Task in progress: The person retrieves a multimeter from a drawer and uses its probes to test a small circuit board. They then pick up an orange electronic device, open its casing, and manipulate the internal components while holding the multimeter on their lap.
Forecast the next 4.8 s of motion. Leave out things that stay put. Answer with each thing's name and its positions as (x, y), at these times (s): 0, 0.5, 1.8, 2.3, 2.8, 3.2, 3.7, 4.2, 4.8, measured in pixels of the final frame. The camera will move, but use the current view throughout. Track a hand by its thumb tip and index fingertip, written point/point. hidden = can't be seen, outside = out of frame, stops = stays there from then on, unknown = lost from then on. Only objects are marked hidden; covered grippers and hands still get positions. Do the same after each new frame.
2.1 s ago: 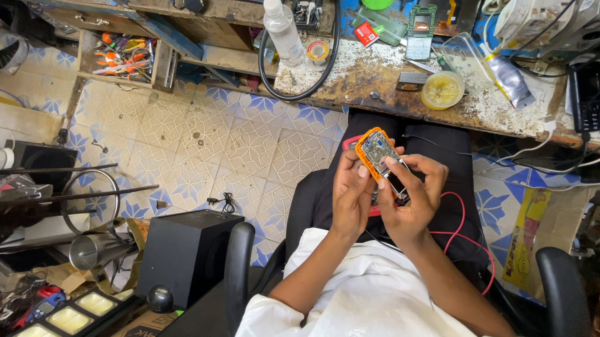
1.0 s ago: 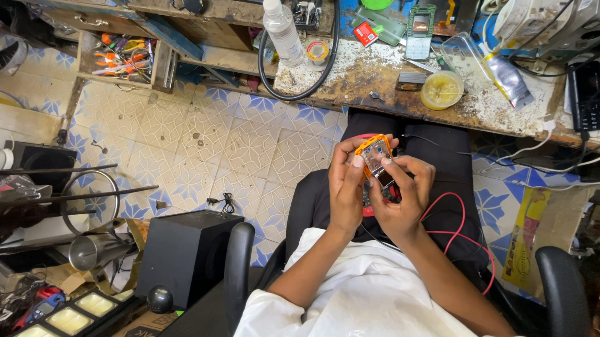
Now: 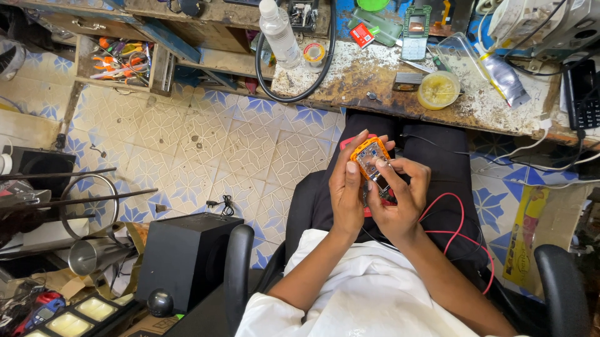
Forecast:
opened orange mobile phone: (374, 164) (373, 165) (367, 171) (365, 172) (359, 167) (355, 164) (363, 169) (359, 172) (369, 186)
left hand: (351, 164)/(367, 132) (354, 168)/(367, 136) (354, 163)/(368, 141) (353, 163)/(366, 144) (354, 156)/(355, 133) (339, 150)/(338, 130) (349, 154)/(349, 135) (346, 158)/(352, 138) (369, 178)/(381, 160)
right hand: (372, 178)/(378, 161) (373, 181)/(377, 164) (363, 179)/(369, 166) (361, 181)/(368, 168) (359, 179)/(362, 164) (364, 184)/(366, 164) (373, 186)/(375, 165) (366, 190)/(369, 173) (383, 173)/(376, 172)

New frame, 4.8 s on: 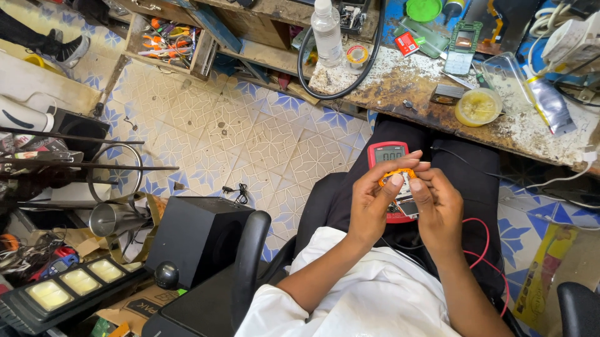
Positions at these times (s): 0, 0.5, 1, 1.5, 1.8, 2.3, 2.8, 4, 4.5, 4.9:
opened orange mobile phone: (400, 187) (404, 194) (412, 203) (415, 206) (404, 195) (405, 197) (415, 192) (399, 182) (392, 178) (388, 182)
left hand: (405, 177)/(418, 162) (411, 185)/(427, 169) (418, 200)/(432, 181) (422, 201)/(436, 186) (405, 182)/(416, 164) (405, 182)/(414, 168) (412, 184)/(423, 167) (380, 182)/(388, 163) (374, 184)/(357, 138) (392, 189)/(383, 159)
right hand: (415, 177)/(407, 177) (419, 185)/(411, 188) (430, 198)/(419, 197) (434, 204)/(423, 200) (412, 189)/(407, 188) (414, 191)/(410, 190) (430, 185)/(421, 182) (431, 195)/(434, 186) (420, 192)/(423, 183) (421, 202)/(421, 187)

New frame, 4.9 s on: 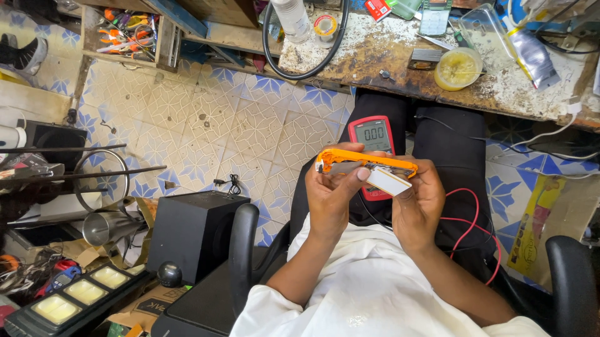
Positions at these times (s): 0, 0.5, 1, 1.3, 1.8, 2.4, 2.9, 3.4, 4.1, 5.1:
opened orange mobile phone: (367, 164) (365, 168) (358, 161) (355, 164) (359, 169) (353, 164) (364, 158) (362, 157) (367, 159) (368, 160)
left hand: (369, 172)/(358, 141) (372, 173)/(365, 151) (362, 154)/(356, 120) (345, 149)/(354, 123) (333, 146)/(361, 118) (323, 146)/(348, 117) (378, 176)/(376, 137) (380, 171)/(370, 145) (383, 169)/(379, 148) (381, 171)/(381, 142)
right hand: (402, 180)/(402, 164) (399, 192)/(397, 172) (378, 189)/(389, 149) (374, 178)/(380, 159) (371, 178)/(378, 168) (362, 190)/(362, 174) (369, 185)/(378, 165) (369, 183)/(376, 165) (393, 175)/(378, 169) (395, 165)/(399, 159)

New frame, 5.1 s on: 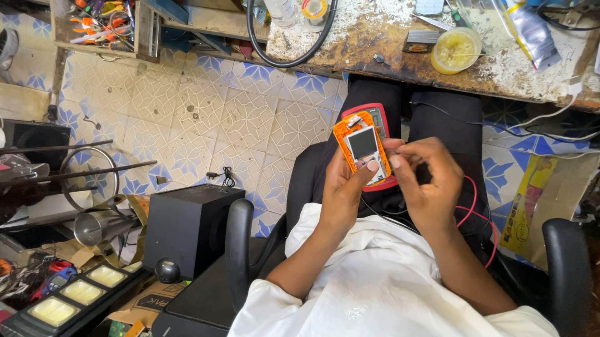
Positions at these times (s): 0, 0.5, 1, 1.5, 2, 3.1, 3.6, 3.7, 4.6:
opened orange mobile phone: (363, 150) (376, 155) (378, 156) (364, 152) (376, 159) (373, 159) (367, 160) (364, 161) (375, 163)
left hand: (377, 162)/(376, 131) (389, 170)/(393, 136) (362, 154)/(380, 129) (342, 145)/(379, 133) (354, 153)/(385, 138) (363, 154)/(382, 140) (356, 161)/(376, 145) (353, 163)/(373, 140) (366, 165)/(387, 147)
right hand: (392, 155)/(395, 148) (390, 152)/(394, 136) (393, 150)/(403, 138) (375, 197)/(380, 189) (384, 158)/(392, 148) (387, 173)/(393, 177) (384, 173)/(380, 186) (382, 173)/(380, 185) (383, 169)/(382, 165)

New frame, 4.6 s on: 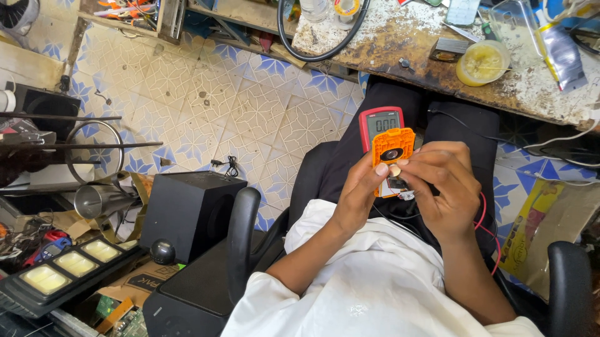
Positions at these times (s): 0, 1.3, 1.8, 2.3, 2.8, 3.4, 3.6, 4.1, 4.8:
opened orange mobile phone: (393, 162) (400, 163) (400, 163) (400, 163) (402, 163) (404, 162) (405, 163) (398, 175) (401, 172)
left hand: (384, 163)/(406, 148) (396, 169)/(414, 144) (397, 168)/(414, 146) (397, 168)/(415, 142) (398, 168)/(415, 142) (402, 171)/(419, 147) (408, 172)/(427, 159) (395, 164)/(408, 171) (396, 169)/(412, 169)
right hand: (399, 169)/(399, 165) (413, 157)/(410, 149) (407, 159)/(402, 151) (408, 156)/(402, 151) (409, 157)/(404, 151) (409, 156)/(408, 152) (408, 157)/(418, 149) (401, 168)/(407, 143) (407, 162)/(411, 142)

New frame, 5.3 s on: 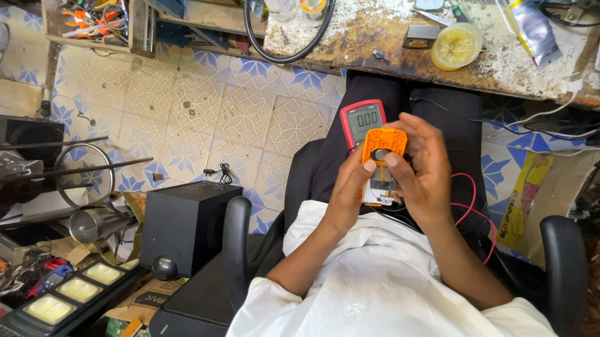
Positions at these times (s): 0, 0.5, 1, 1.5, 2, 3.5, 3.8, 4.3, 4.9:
opened orange mobile phone: (382, 166) (376, 161) (380, 161) (380, 162) (386, 163) (393, 163) (395, 165) (396, 165) (393, 169)
left hand: (369, 160)/(390, 150) (366, 155)/(383, 133) (372, 158)/(390, 144) (372, 156)/(394, 144) (380, 162)/(402, 145) (395, 166)/(406, 142) (398, 169)/(410, 143) (399, 171)/(411, 145) (392, 168)/(412, 161)
right hand: (392, 154)/(406, 118) (391, 179)/(388, 170) (388, 180)/(386, 169) (396, 201)/(404, 176) (405, 169)/(411, 158) (407, 164)/(399, 156) (406, 162)/(402, 157) (405, 162)/(409, 156) (405, 160)/(410, 156)

